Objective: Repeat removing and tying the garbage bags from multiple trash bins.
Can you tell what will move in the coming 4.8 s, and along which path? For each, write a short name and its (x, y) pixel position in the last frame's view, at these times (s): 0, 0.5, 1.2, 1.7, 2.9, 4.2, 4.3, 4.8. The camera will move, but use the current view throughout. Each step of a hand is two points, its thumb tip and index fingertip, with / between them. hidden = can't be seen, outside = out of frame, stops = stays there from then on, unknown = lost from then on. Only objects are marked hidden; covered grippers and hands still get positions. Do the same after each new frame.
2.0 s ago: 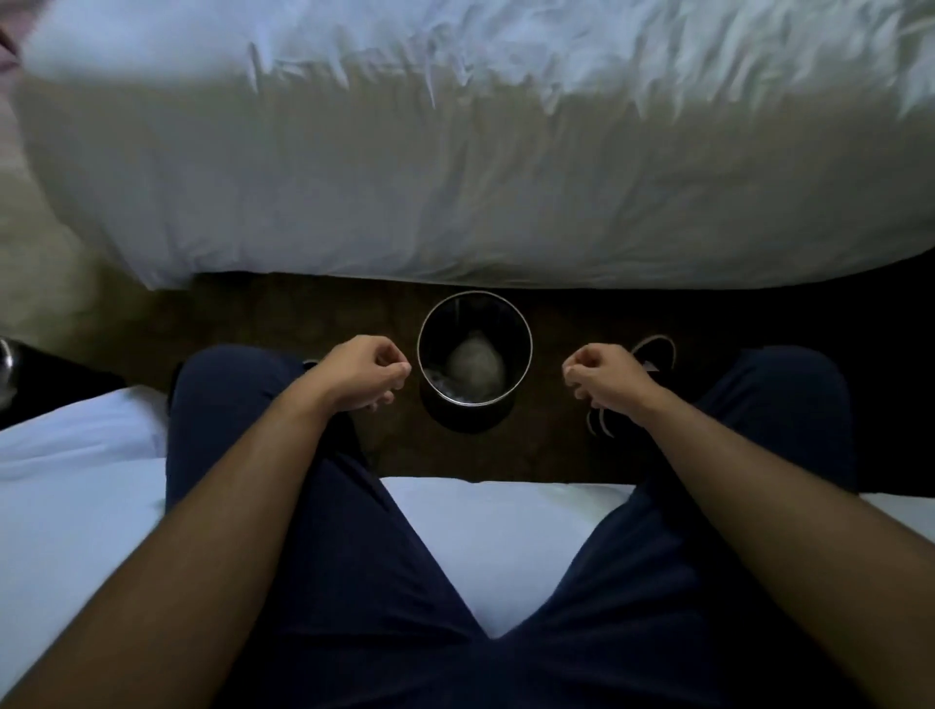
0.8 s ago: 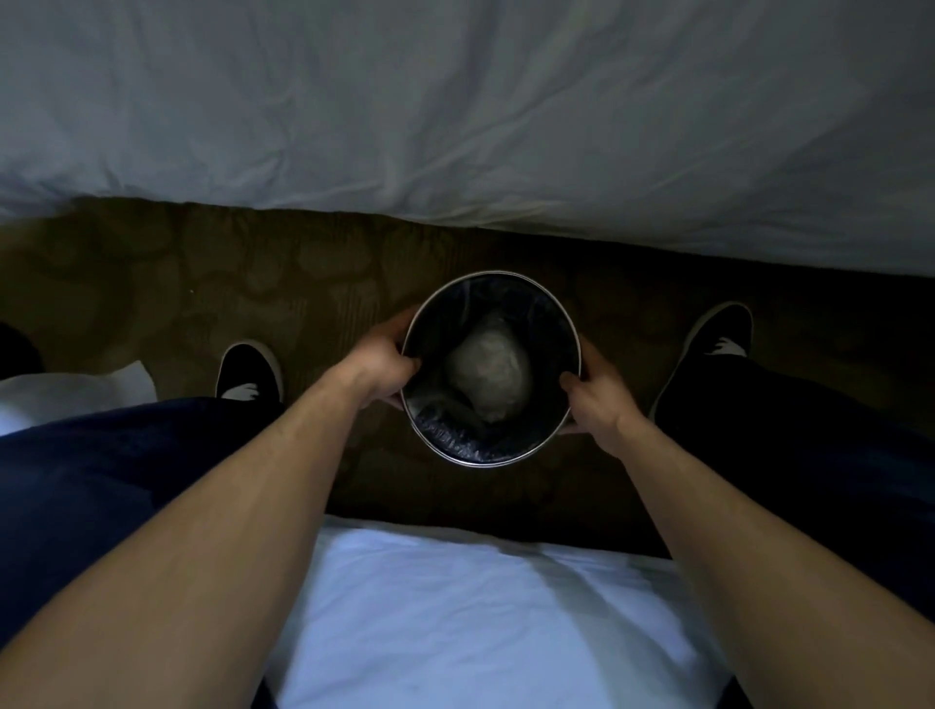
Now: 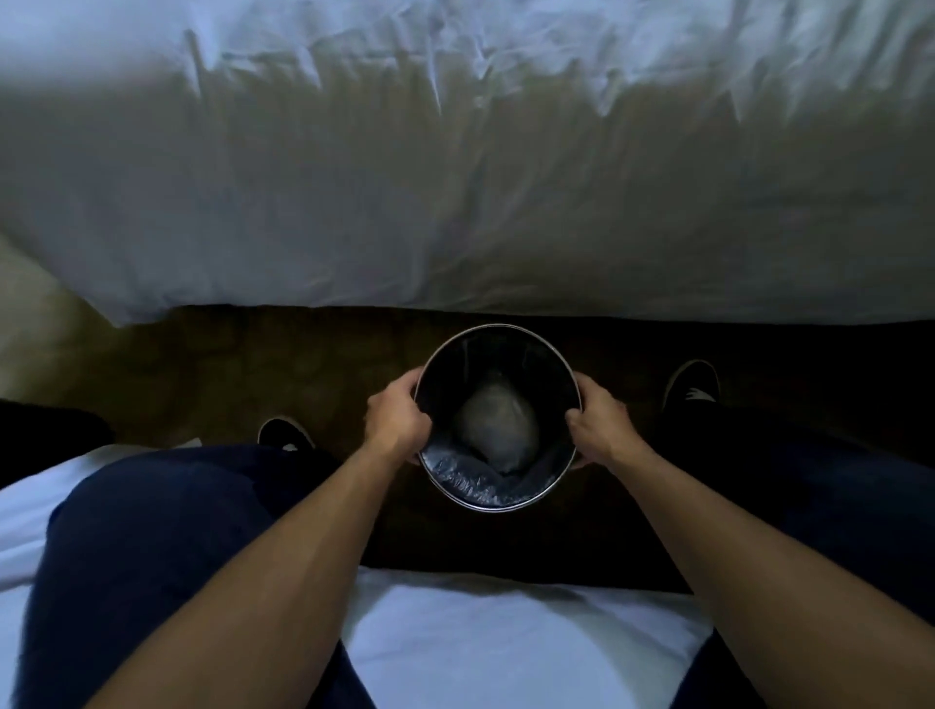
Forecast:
black bin sleeve with silver rim: (497, 418) (500, 402) (226, 297) (313, 377) (316, 390) stops
translucent garbage bag with white waste: (495, 425) (495, 425) (495, 425) (495, 425) (495, 425) (496, 444) (502, 446) (493, 422)
left hand: (418, 414)/(432, 365) (425, 396)/(433, 346) (135, 330)/(106, 260) (258, 397)/(245, 360) (454, 363)/(436, 362) (433, 421)/(428, 426) (436, 419)/(423, 428) (207, 286)/(210, 301)
right hand: (568, 416)/(555, 373) (584, 395)/(568, 353) (327, 268)/(315, 236) (358, 357)/(349, 335) (579, 387)/(576, 393) (580, 456)/(575, 451) (596, 448)/(592, 452) (777, 328)/(787, 337)

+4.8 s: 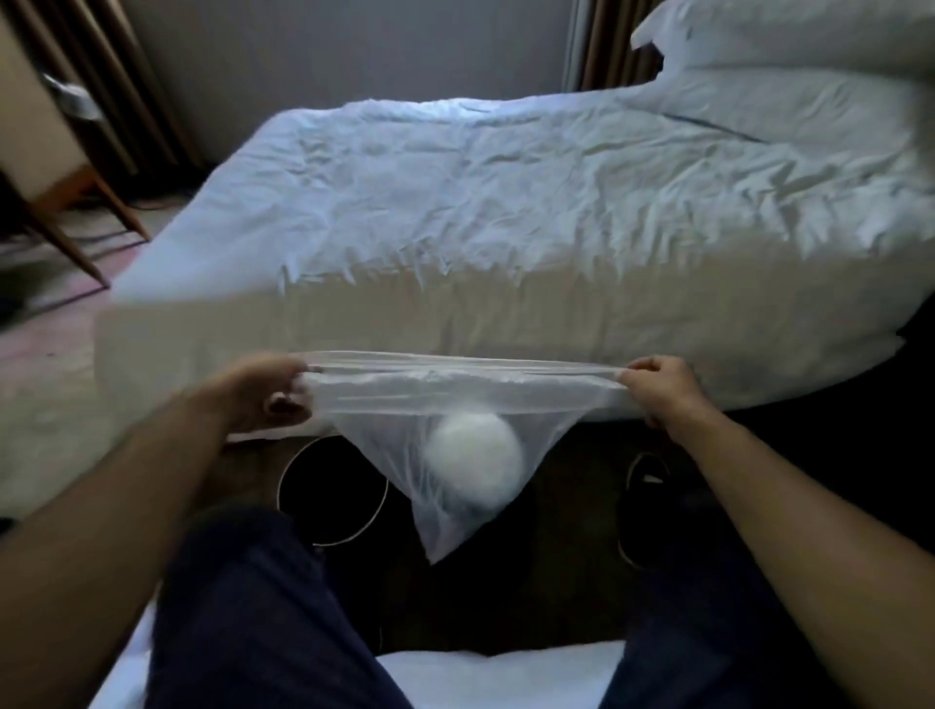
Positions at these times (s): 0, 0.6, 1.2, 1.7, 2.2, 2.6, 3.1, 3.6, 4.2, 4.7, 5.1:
translucent garbage bag with white waste: (465, 446) (450, 289) (445, 293) (476, 295) (441, 276) (462, 309) (432, 368) (420, 436) (393, 417) (406, 427) (364, 441)
left hand: (307, 373)/(312, 376) (266, 200)/(255, 202) (404, 89)/(432, 29) (431, 256)/(436, 241) (398, 239)/(427, 224) (343, 325)/(344, 253) (454, 308)/(451, 267) (434, 334)/(460, 317) (448, 327)/(441, 309) (405, 350)/(424, 375) (419, 349)/(381, 364)
right hand: (614, 374)/(620, 378) (625, 191)/(620, 166) (419, 91)/(454, 94) (398, 97)/(408, 62) (422, 316)/(411, 233) (469, 257)/(475, 264) (396, 222)/(432, 249) (449, 396)/(379, 270) (433, 358)/(474, 400) (473, 332)/(421, 327) (477, 347)/(495, 341)

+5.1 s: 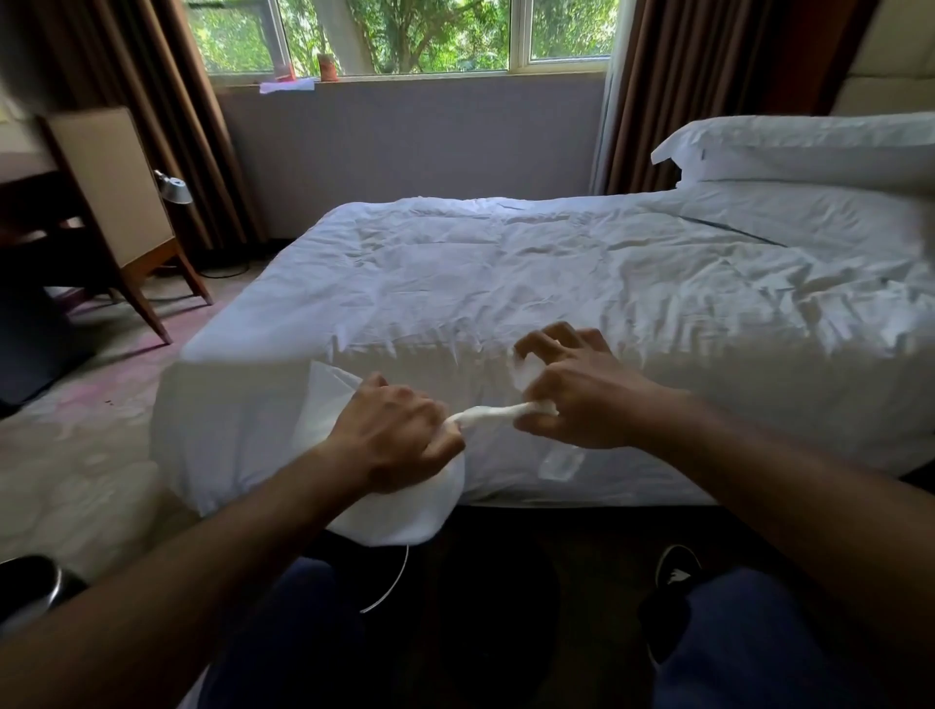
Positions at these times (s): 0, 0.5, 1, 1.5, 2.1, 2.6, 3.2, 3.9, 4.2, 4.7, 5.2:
translucent garbage bag with white waste: (402, 504) (447, 535) (413, 552) (501, 545) (466, 553) (473, 505) (502, 519) (504, 485) (480, 500) (484, 504) (499, 462)
left hand: (459, 421)/(423, 432) (483, 445)/(467, 475) (459, 453)/(438, 463) (467, 468)/(501, 387) (452, 473)/(452, 475) (489, 477)/(472, 483) (476, 462)/(505, 441) (495, 444)/(497, 436) (495, 439)/(490, 425) (491, 459)/(492, 452) (500, 421)/(498, 406)
right hand: (510, 423)/(526, 418) (500, 378)/(496, 398) (523, 429)/(569, 431) (511, 384)/(512, 409) (496, 444)/(525, 463) (499, 447)/(514, 463) (506, 437)/(505, 448) (496, 433)/(497, 438) (502, 440)/(490, 436) (503, 461)/(507, 472) (516, 427)/(500, 433)

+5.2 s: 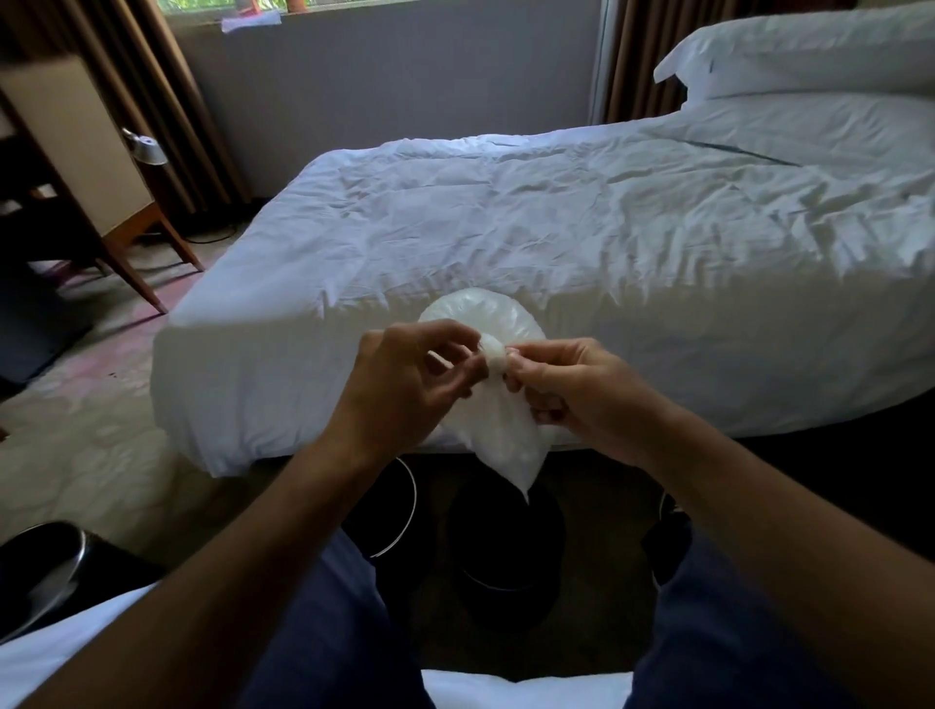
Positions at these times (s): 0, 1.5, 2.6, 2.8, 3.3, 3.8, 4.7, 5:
translucent garbage bag with white waste: (489, 402) (534, 482) (513, 479) (525, 464) (555, 467) (539, 433) (525, 422) (550, 440)
left hand: (489, 359)/(486, 344) (478, 402)/(474, 409) (476, 357)/(469, 373) (481, 336)/(484, 359) (476, 389)/(469, 419) (494, 337)/(487, 364) (505, 369)/(491, 358) (482, 425)/(522, 371)
right hand: (506, 365)/(489, 372) (490, 385)/(496, 400) (487, 342)/(485, 369) (485, 322)/(480, 349) (486, 364)/(497, 390) (504, 333)/(520, 354) (524, 384)/(526, 383) (570, 381)/(576, 375)

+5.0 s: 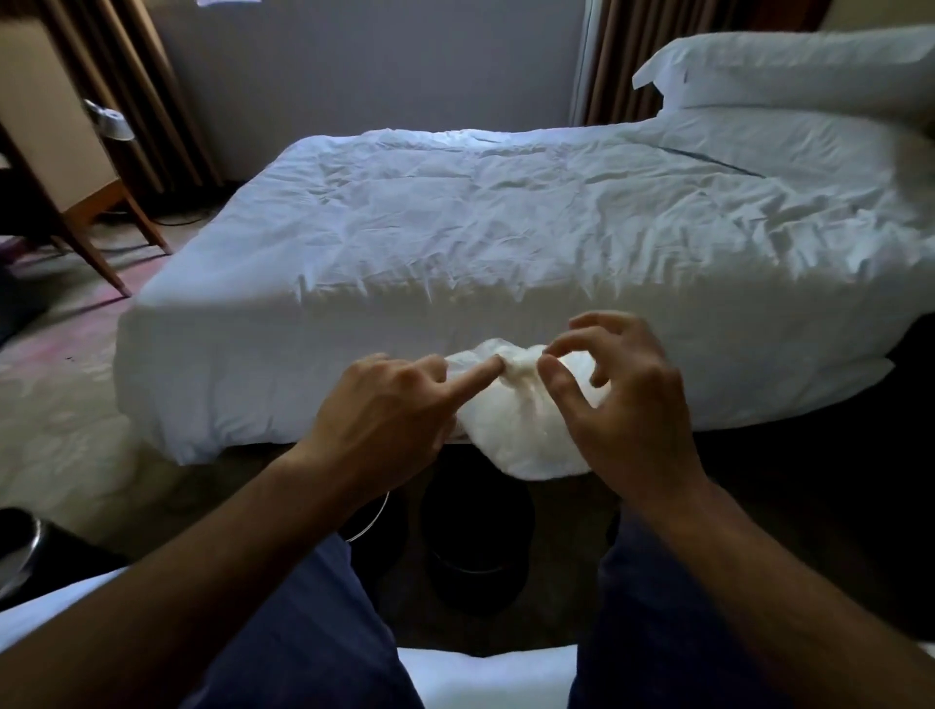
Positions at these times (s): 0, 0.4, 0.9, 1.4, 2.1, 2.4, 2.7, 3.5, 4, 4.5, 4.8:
translucent garbage bag with white waste: (523, 417) (546, 513) (516, 481) (522, 401) (446, 299) (261, 262) (200, 256) (54, 266) outside outside outside
left hand: (460, 402)/(498, 352) (462, 444)/(517, 395) (421, 509)/(428, 507) (420, 472)/(429, 481) (164, 366)/(178, 387) (19, 413)/(16, 436) outside outside outside outside outside
right hand: (543, 361)/(549, 356) (518, 416)/(513, 398) (519, 448)/(529, 452) (535, 398)/(539, 401) (439, 278)/(452, 283) (281, 246)/(288, 248) (230, 246)/(243, 245) (85, 250)/(97, 249) outside outside outside

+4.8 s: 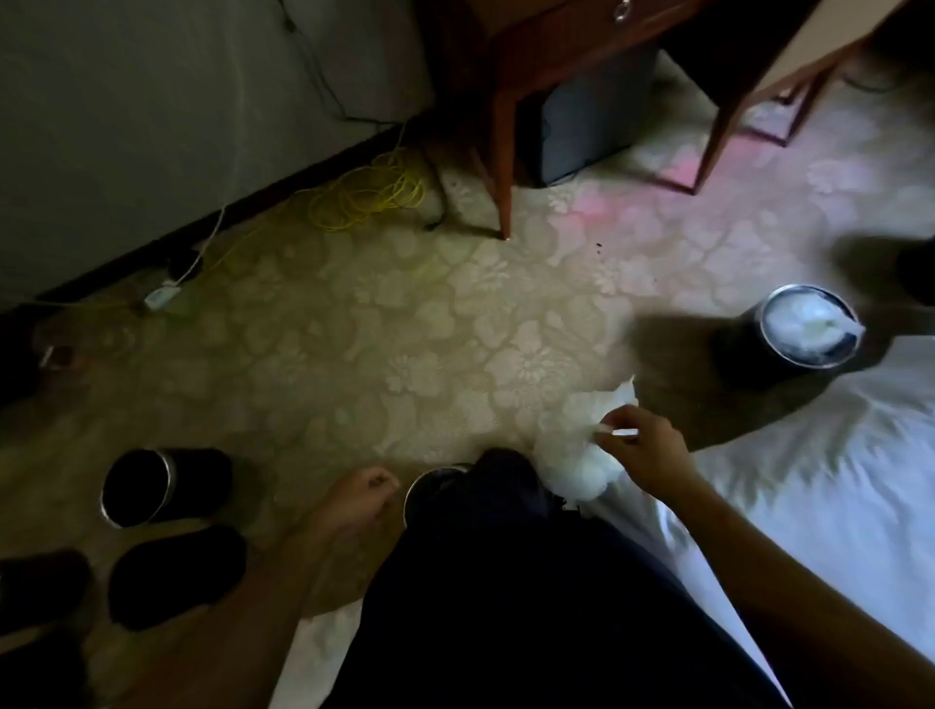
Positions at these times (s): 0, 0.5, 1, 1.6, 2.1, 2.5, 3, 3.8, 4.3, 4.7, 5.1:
translucent garbage bag with white waste: (579, 444) (368, 309) (264, 197) outside outside outside outside outside outside outside outside
left hand: (393, 487)/(394, 498) (327, 460)/(334, 471) (129, 286)/(139, 293) (3, 370)/(19, 370) outside outside outside outside outside outside outside
right hand: (589, 431)/(599, 429) (388, 287)/(392, 280) (267, 192)/(273, 188) outside outside outside outside outside outside outside outside

